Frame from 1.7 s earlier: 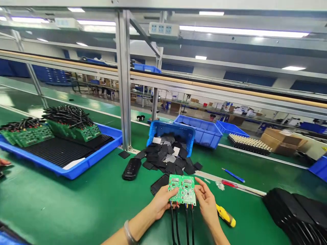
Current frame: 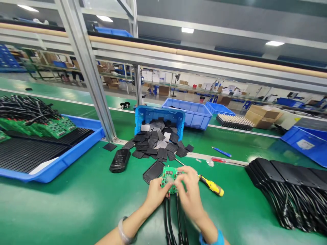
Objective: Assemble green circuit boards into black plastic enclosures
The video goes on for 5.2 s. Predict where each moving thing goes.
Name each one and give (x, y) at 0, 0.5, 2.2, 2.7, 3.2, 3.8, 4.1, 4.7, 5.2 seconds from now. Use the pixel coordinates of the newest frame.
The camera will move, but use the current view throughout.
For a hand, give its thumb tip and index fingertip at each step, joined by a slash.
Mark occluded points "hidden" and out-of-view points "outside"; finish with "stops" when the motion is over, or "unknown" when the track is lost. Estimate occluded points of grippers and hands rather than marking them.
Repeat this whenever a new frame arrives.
green circuit board with cables: (169, 179) (167, 181) (168, 186) (161, 204) stops
green circuit board with cables: (180, 177) (180, 181) (182, 183) (191, 172) (190, 175) (188, 174) (189, 175) (189, 175) (189, 171)
black enclosure back cover: hidden hidden (87, 194) (87, 194) (108, 187) (156, 173) (157, 168) (151, 169) (147, 171)
left hand: (176, 182)/(172, 187) (174, 181)/(175, 184) (169, 181)/(175, 187) (146, 175)/(141, 172) (106, 199)/(106, 174) (153, 173)/(161, 166) (158, 175)/(153, 159) (152, 177)/(146, 160) (128, 159)/(117, 154)
right hand: (182, 174)/(180, 178) (195, 163)/(195, 166) (184, 188)/(181, 199) (197, 177)/(190, 182) (193, 178)/(190, 185) (190, 178)/(186, 187) (190, 178)/(187, 184) (188, 180)/(188, 185) (190, 181)/(184, 176)

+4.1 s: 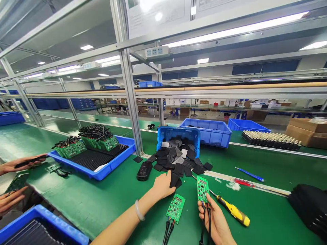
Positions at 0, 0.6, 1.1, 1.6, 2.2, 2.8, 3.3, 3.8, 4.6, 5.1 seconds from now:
green circuit board with cables: (203, 189) (204, 190) (205, 187) (198, 183) (182, 189) (182, 193) (182, 196) (184, 193) (198, 199) (201, 207)
black enclosure front shell: (145, 170) (145, 170) (148, 170) (145, 158) (180, 191) (182, 193) (182, 197) (183, 194) (197, 201) (201, 209)
black enclosure back cover: (174, 180) (168, 180) (163, 180) stops
left hand: (174, 187)/(170, 171) (169, 188)/(165, 172) (150, 169)/(143, 164) (151, 161)/(147, 155) (182, 201)/(182, 179) (182, 191)/(181, 177) (183, 194)/(186, 186) (185, 194)/(187, 194) (199, 197)/(194, 192) (201, 209)/(196, 189)
right hand: (204, 192)/(202, 199) (203, 196)/(203, 201) (206, 198)/(200, 192) (204, 185)/(197, 187) (188, 207)/(184, 191) (186, 211)/(184, 196) (191, 198)/(192, 220) (187, 200)/(192, 220) (213, 195)/(223, 207) (213, 200)/(220, 205)

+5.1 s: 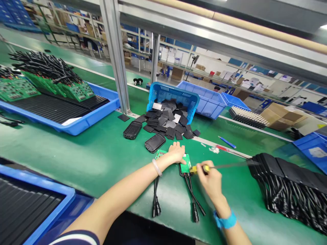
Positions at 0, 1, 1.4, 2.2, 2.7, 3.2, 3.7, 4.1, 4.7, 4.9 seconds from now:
green circuit board with cables: (185, 164) (185, 164) (186, 164) (185, 160) (168, 143) (162, 149) (162, 151) (163, 153) (163, 154) (161, 151)
black enclosure front shell: (185, 165) (185, 165) (185, 165) (185, 161) (168, 144) (162, 150) (161, 152) (162, 153) (162, 154) (160, 151)
yellow and black screwdriver: (209, 168) (209, 148) (209, 160) (209, 158) (211, 155) stops
left hand: (186, 165)/(183, 151) (186, 165)/(181, 150) (185, 165)/(179, 150) (186, 161)/(183, 149) (169, 137)/(172, 137) (166, 144)/(165, 139) (163, 147)/(163, 142) (168, 153)/(169, 147) (167, 152)/(168, 147) (164, 147)/(165, 143)
right hand: (203, 163)/(207, 166) (199, 146)/(201, 149) (198, 157)/(199, 160) (205, 155)/(204, 156) (179, 157)/(177, 158) (171, 162)/(169, 168) (172, 161)/(167, 167) (170, 161)/(165, 170) (171, 162)/(165, 171) (170, 161)/(164, 168)

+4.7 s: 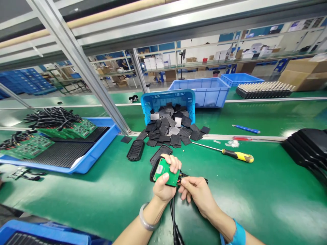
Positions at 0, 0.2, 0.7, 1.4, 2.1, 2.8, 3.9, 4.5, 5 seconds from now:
green circuit board with cables: (167, 173) (164, 170) (167, 170) (165, 166) (172, 170) (167, 171) (170, 172) (169, 176) (174, 172)
black enclosure front shell: (166, 173) (163, 170) (166, 170) (164, 167) (171, 172) (167, 172) (169, 172) (167, 176) (174, 173)
left hand: (167, 173)/(169, 165) (163, 167)/(165, 161) (165, 167)/(168, 162) (162, 158)/(165, 156) (171, 158)/(174, 160) (168, 168)/(168, 162) (169, 165)/(171, 161) (171, 178)/(172, 169) (172, 166)/(175, 163)
right hand: (180, 179)/(178, 190) (179, 179)/(176, 186) (179, 180)/(178, 193) (187, 179)/(188, 178) (189, 182)/(187, 180) (185, 177)/(186, 184) (188, 180)/(189, 183) (183, 181)/(190, 189) (179, 192)/(180, 187)

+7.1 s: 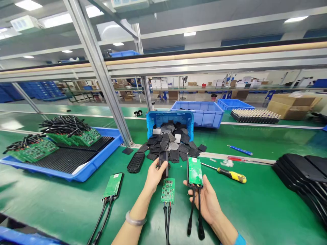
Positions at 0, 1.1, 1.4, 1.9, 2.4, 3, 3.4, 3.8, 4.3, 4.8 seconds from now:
black enclosure front shell: (194, 172) (180, 180) (180, 180) (178, 172) (185, 187) (185, 188) (187, 190) (199, 199) (264, 171) (263, 175)
black enclosure back cover: hidden (177, 177) (177, 177) (182, 184) (188, 191) (188, 192) (189, 194) hidden hidden hidden
green circuit board in black shell: (113, 185) (113, 185) (113, 185) (113, 185) (113, 185) (113, 185) (113, 185) (113, 185) (116, 181) (107, 191)
right hand: (200, 175)/(190, 177) (189, 191)/(187, 175) (189, 193)/(187, 175) (198, 179)/(200, 178) (197, 186)/(194, 183) (200, 188)/(194, 184) (199, 194)/(192, 179) (201, 210)/(197, 184) (267, 176)/(272, 174) (227, 175)/(227, 172)

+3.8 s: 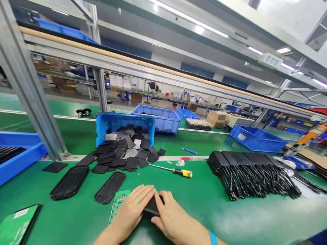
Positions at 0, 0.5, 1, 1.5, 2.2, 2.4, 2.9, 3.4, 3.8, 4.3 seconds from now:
black enclosure front shell: (153, 206) (203, 166) (202, 170) (200, 176) stops
yellow and black screwdriver: (177, 171) (177, 171) (179, 176) (172, 183) (172, 183) (172, 183) (179, 172) (175, 204) (180, 182) (157, 174)
green circuit board in black shell: (18, 226) (19, 226) outside (99, 218) (116, 223) (124, 214) (151, 204) (151, 206) (152, 202) (150, 200)
left hand: (140, 202)/(156, 190) (29, 233)/(21, 219) outside (104, 244)/(90, 211) (116, 238)/(121, 230) (123, 227)/(124, 222) (140, 210)/(156, 200) (145, 206)/(157, 203) (154, 208)/(154, 205) (160, 220)/(158, 211)
right hand: (156, 217)/(154, 191) (205, 170)/(207, 168) (180, 175)/(181, 173) (117, 226)/(113, 218) (129, 225)/(122, 224) (135, 214)/(129, 210) (175, 176)/(173, 175) (162, 200)/(165, 200) (167, 182)/(170, 182) (149, 173)/(153, 174)

